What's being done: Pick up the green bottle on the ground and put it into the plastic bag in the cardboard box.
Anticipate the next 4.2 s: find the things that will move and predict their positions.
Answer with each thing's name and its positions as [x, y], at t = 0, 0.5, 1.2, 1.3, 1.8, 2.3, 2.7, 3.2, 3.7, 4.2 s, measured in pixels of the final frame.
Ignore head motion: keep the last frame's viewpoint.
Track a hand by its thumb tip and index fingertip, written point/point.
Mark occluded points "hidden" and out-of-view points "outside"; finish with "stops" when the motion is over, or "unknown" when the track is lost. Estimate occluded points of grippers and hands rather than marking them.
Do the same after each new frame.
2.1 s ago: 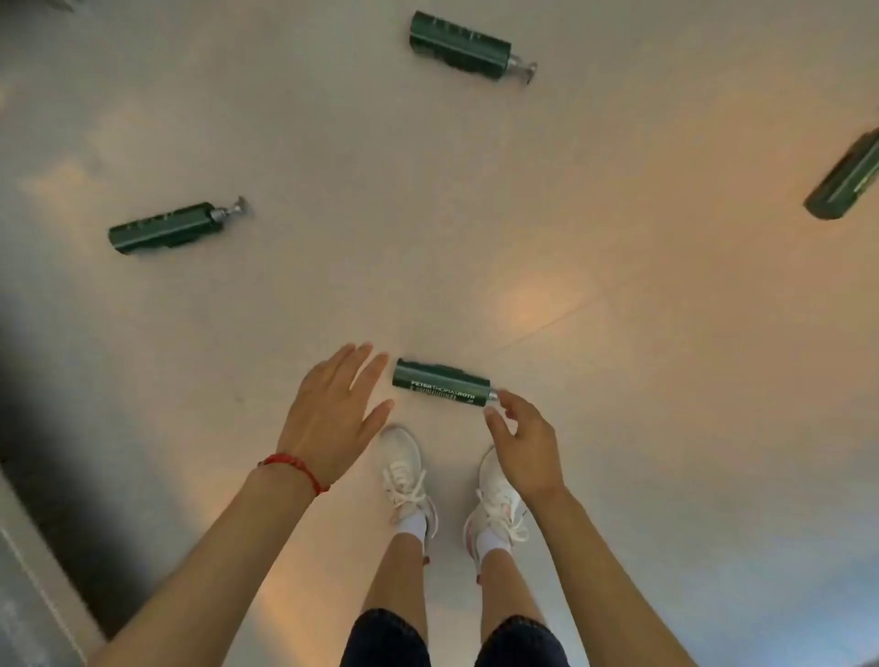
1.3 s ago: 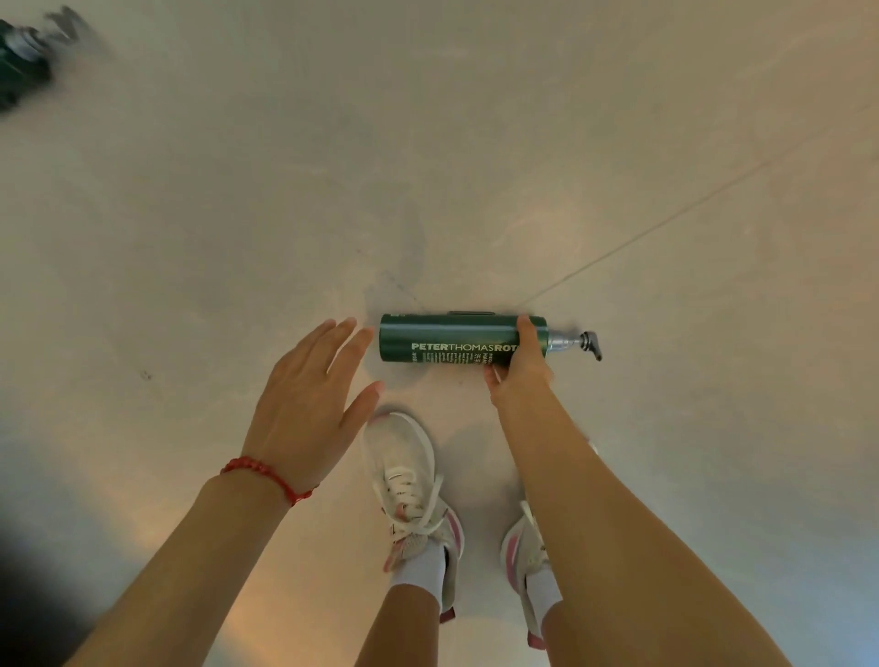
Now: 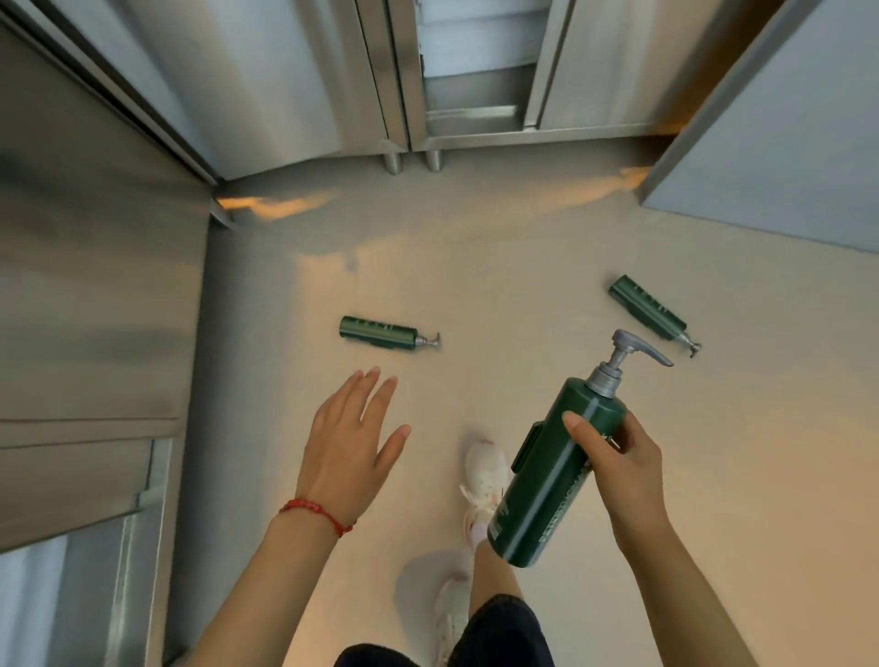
green pump bottle: [556, 468] [493, 322] [446, 328] [447, 337] [447, 366] [449, 355] [457, 346] [450, 269] [376, 100] outside
green pump bottle: [380, 333] [380, 333] [380, 333] [382, 338] [376, 347] [385, 345] [394, 343] [378, 295] [307, 225] [214, 142]
left hand: [405, 422]/[388, 387] [372, 299]/[358, 280] [380, 311]/[380, 299] [386, 320]/[385, 308] [384, 337]/[379, 328] [400, 328]/[393, 320] [404, 314]/[400, 310] [382, 238]/[378, 230] [276, 107]/[268, 86] outside
right hand: [565, 418]/[577, 400] [494, 282]/[505, 270] [452, 311]/[463, 308] [454, 322]/[464, 321] [454, 356]/[463, 353] [457, 344]/[465, 343] [466, 333]/[474, 332] [456, 238]/[468, 231] outside/[403, 10] outside

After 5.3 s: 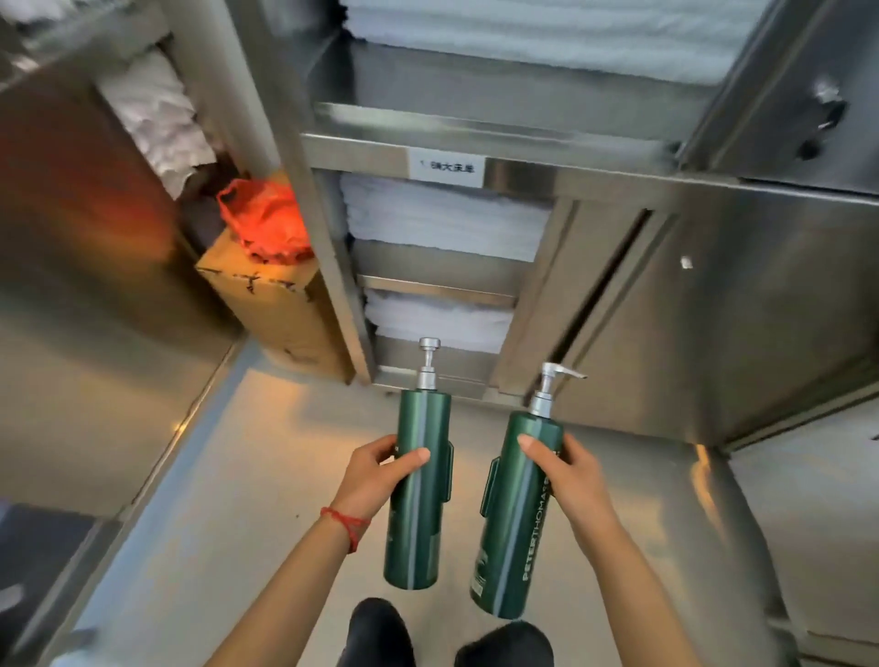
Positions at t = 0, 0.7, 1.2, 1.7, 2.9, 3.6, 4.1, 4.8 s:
green pump bottle: [518, 512] [258, 416] [224, 314] [214, 250] [300, 177] [310, 188] [308, 187] [303, 183]
green pump bottle: [419, 487] [170, 444] [144, 336] [152, 255] [263, 182] [287, 189] [285, 184] [279, 177]
left hand: [429, 452]/[426, 441] [138, 401]/[141, 395] [122, 294]/[118, 288] [141, 217]/[141, 210] [260, 173]/[252, 153] [281, 185]/[278, 172] [281, 181]/[278, 163] [274, 165]/[270, 148]
right hand: [518, 440]/[523, 433] [206, 355]/[212, 347] [178, 256]/[185, 250] [190, 196]/[196, 189] [275, 155]/[298, 144] [284, 171]/[307, 166] [283, 176]/[302, 162] [281, 170]/[302, 157]

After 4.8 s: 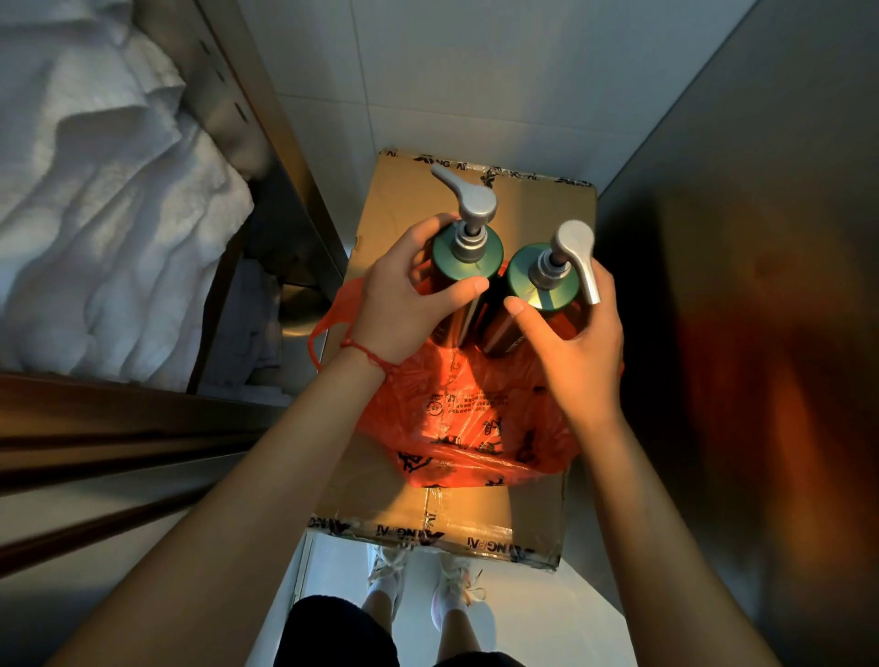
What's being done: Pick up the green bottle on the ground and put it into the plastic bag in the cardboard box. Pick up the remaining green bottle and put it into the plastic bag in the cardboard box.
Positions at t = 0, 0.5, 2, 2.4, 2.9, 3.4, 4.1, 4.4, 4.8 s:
green pump bottle: [530, 294] [525, 293] [516, 304] [516, 304] [516, 304] hidden hidden hidden hidden
left hand: [481, 284]/[454, 215] [485, 283]/[442, 213] [479, 574]/[458, 459] outside outside unknown
right hand: [509, 303]/[564, 249] [510, 303]/[573, 244] [630, 630]/[705, 541] outside outside unknown

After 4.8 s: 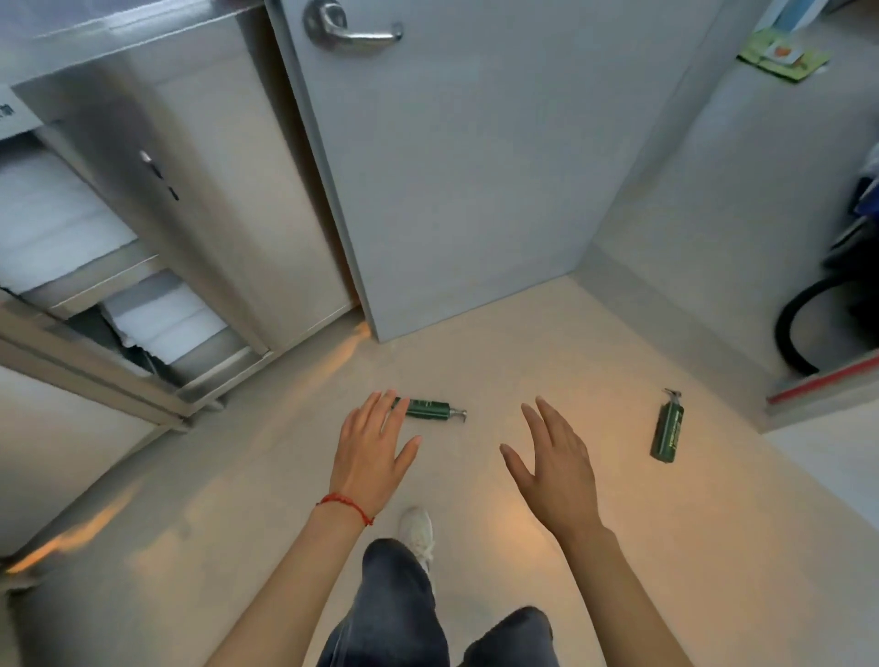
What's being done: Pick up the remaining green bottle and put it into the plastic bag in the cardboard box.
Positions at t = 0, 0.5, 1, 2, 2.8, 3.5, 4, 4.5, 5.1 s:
green pump bottle: [424, 408] [424, 408] [424, 408] [427, 397] [537, 329] [725, 416] [780, 389] [776, 395] [718, 440]
left hand: [416, 438]/[402, 410] [417, 332]/[406, 326] [416, 350]/[410, 345] [405, 379]/[400, 373] [490, 295]/[490, 286] [670, 345]/[653, 339] [735, 331]/[722, 327] [731, 345]/[720, 339] [681, 403]/[661, 400]
right hand: [506, 444]/[525, 407] [473, 344]/[488, 328] [450, 373]/[452, 380] [437, 385]/[440, 389] [547, 316]/[556, 313] [735, 399]/[753, 399] [787, 378]/[807, 377] [782, 384]/[796, 382] [723, 431]/[730, 428]

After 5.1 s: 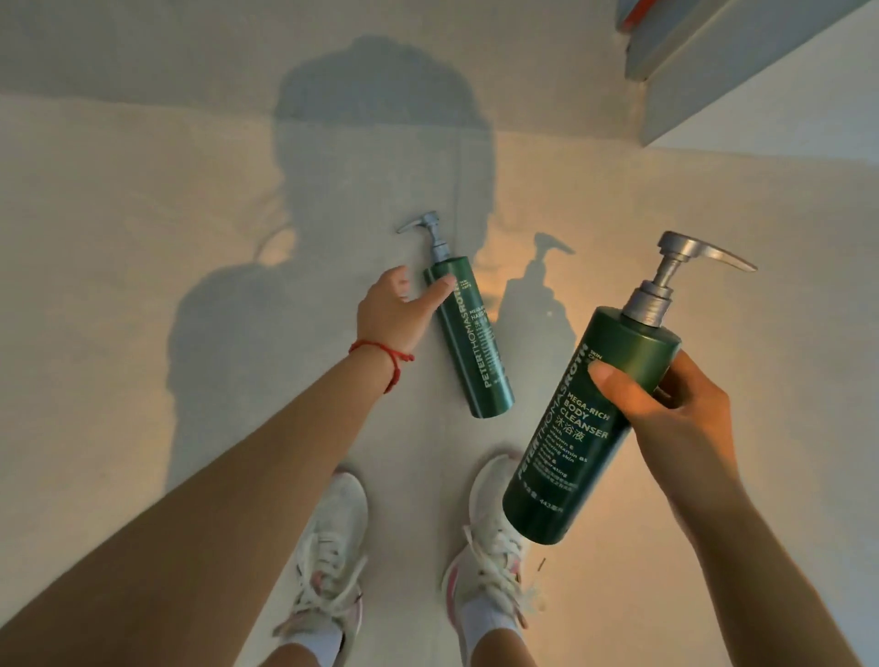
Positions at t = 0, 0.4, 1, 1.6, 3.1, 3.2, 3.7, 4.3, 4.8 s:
green pump bottle: [592, 422] [590, 396] [720, 519] hidden hidden hidden hidden hidden hidden
green pump bottle: [470, 336] [475, 336] [434, 439] hidden hidden hidden hidden hidden hidden
left hand: [448, 275]/[409, 280] [486, 271]/[461, 292] [453, 327]/[451, 304] unknown
right hand: [590, 369]/[607, 347] [587, 355]/[603, 343] [715, 413]/[744, 392] unknown

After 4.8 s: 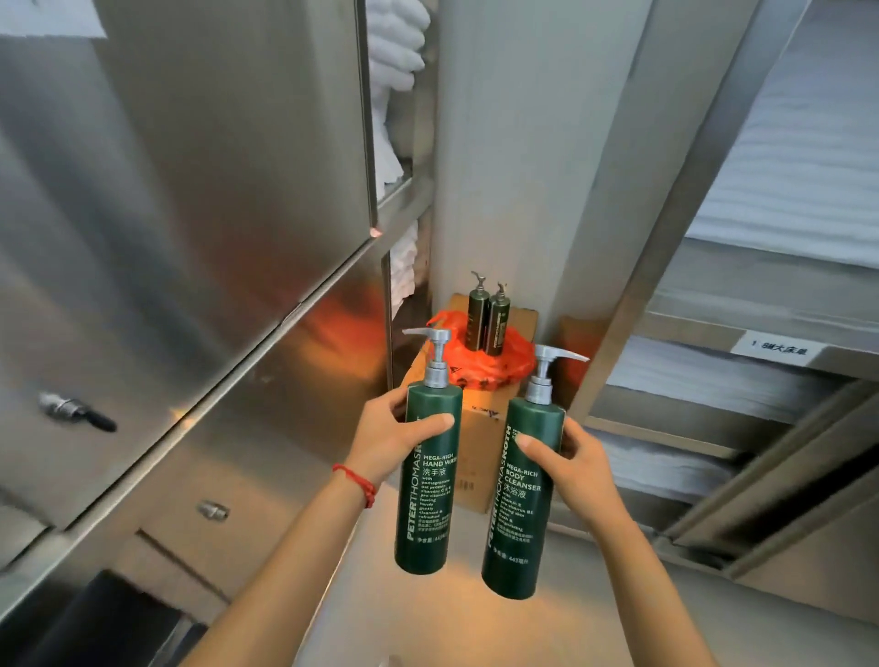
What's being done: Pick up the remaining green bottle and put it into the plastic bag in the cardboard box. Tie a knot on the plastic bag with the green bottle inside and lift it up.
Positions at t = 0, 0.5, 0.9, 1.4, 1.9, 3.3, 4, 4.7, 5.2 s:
green pump bottle: [523, 495] [507, 350] [526, 304] [521, 291] [510, 312] [498, 338] [495, 333] [498, 351] [498, 351]
green pump bottle: [429, 476] [439, 355] [465, 314] [476, 305] [475, 326] [473, 348] stops
left hand: [449, 422]/[444, 397] [454, 311]/[451, 285] [481, 278]/[475, 252] [489, 283]/[484, 261] [485, 308]/[479, 291] [480, 331]/[475, 315] [475, 327]/[469, 312] [438, 315]/[428, 310] [438, 325]/[436, 328]
right hand: [514, 441]/[524, 420] [507, 321]/[519, 308] [522, 282]/[534, 270] [510, 284]/[528, 269] [497, 311]/[515, 294] [485, 333]/[501, 323] [486, 331]/[505, 320] [523, 341]/[532, 338] [526, 343]/[529, 347]

